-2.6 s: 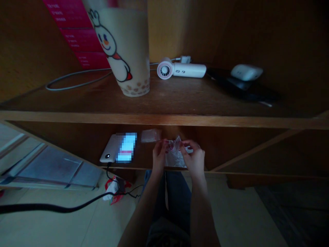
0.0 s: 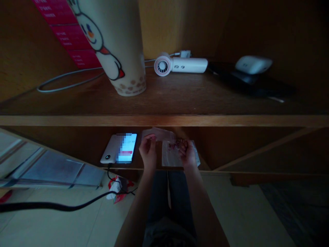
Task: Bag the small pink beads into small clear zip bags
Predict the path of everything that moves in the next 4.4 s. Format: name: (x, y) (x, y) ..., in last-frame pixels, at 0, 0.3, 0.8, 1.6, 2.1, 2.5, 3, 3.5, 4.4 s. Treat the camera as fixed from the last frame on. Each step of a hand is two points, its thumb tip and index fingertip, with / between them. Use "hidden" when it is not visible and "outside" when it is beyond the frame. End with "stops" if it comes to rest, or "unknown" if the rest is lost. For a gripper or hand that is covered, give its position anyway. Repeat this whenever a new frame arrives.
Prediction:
small clear zip bag: (163, 135) (163, 138) (155, 139) (151, 137) (151, 137) (152, 137) stops
left hand: (155, 138)/(155, 136) (152, 139)/(152, 137) (148, 140)/(148, 138) (146, 137)/(144, 137) (147, 139)/(145, 136) (151, 139)/(151, 134) (154, 139)/(152, 135) (155, 139)/(153, 135) (153, 138)/(153, 136)
right hand: (185, 137)/(186, 146) (187, 131)/(186, 140) (178, 130)/(174, 136) (176, 131)/(172, 134) (175, 131)/(171, 134) stops

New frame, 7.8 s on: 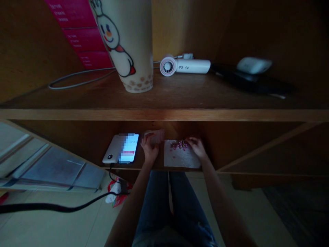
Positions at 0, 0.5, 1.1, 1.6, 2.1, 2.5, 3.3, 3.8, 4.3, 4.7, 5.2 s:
small clear zip bag: (155, 139) (157, 137) (159, 135) (154, 145) stops
left hand: (154, 144)/(155, 136) (155, 147)/(160, 129) (162, 144)/(165, 126) (158, 145)/(156, 143) stops
right hand: (186, 138)/(186, 140) (191, 135)/(190, 138) stops

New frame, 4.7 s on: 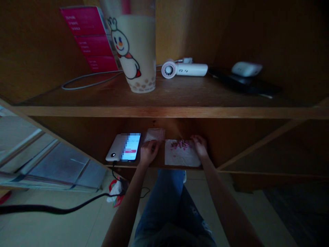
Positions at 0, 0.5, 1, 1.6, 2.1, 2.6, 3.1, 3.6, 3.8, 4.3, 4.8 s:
small clear zip bag: (155, 146) (155, 147) (155, 147) (155, 145) (156, 145) (156, 145) (160, 149) (164, 153) (162, 153) stops
left hand: (157, 144)/(157, 144) (157, 144)/(157, 144) (157, 144)/(157, 144) (152, 151)/(160, 139) (154, 152)/(161, 140) (155, 152)/(160, 143) (161, 152)/(164, 146) (169, 155)/(169, 150) (166, 153)/(167, 148) (163, 150)/(165, 149) (161, 149)/(163, 148)
right hand: (192, 136)/(191, 138) (192, 136)/(191, 138) (192, 136)/(191, 139) (192, 136)/(191, 139) (192, 135)/(191, 139) (192, 136)/(191, 139) (192, 136)/(191, 139) (193, 135)/(192, 137) (192, 135)/(191, 138) (182, 148)/(180, 148) (175, 156)/(173, 156)

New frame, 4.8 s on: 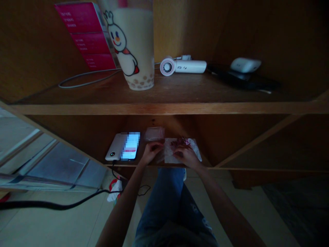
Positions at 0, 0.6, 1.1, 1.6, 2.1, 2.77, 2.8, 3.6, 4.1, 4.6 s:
right hand: (175, 154)/(173, 154) (173, 149)/(171, 148) (172, 149)/(171, 148) (174, 148)/(171, 148) (173, 148)/(171, 148) (172, 149)/(169, 149) (171, 149)/(169, 149) (172, 148)/(171, 149) (193, 147)/(192, 146) (192, 146)/(190, 147)

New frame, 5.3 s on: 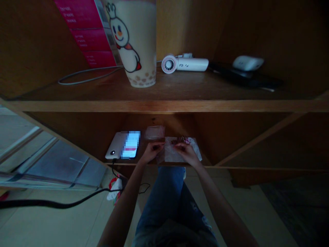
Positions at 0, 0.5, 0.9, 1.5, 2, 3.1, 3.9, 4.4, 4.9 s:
small clear zip bag: (161, 152) (161, 152) (163, 153) (172, 150) stops
left hand: (163, 147)/(165, 143) (164, 148)/(166, 144) (166, 148)/(168, 145) (171, 147)/(175, 144) (171, 147)/(174, 143) stops
right hand: (175, 147)/(173, 149) (190, 145)/(187, 143) (192, 146)/(189, 144) (192, 144)/(190, 144) (189, 144)/(187, 144) (190, 145)/(188, 146) (185, 147)/(184, 148) (182, 149)/(179, 149) (184, 145)/(180, 144)

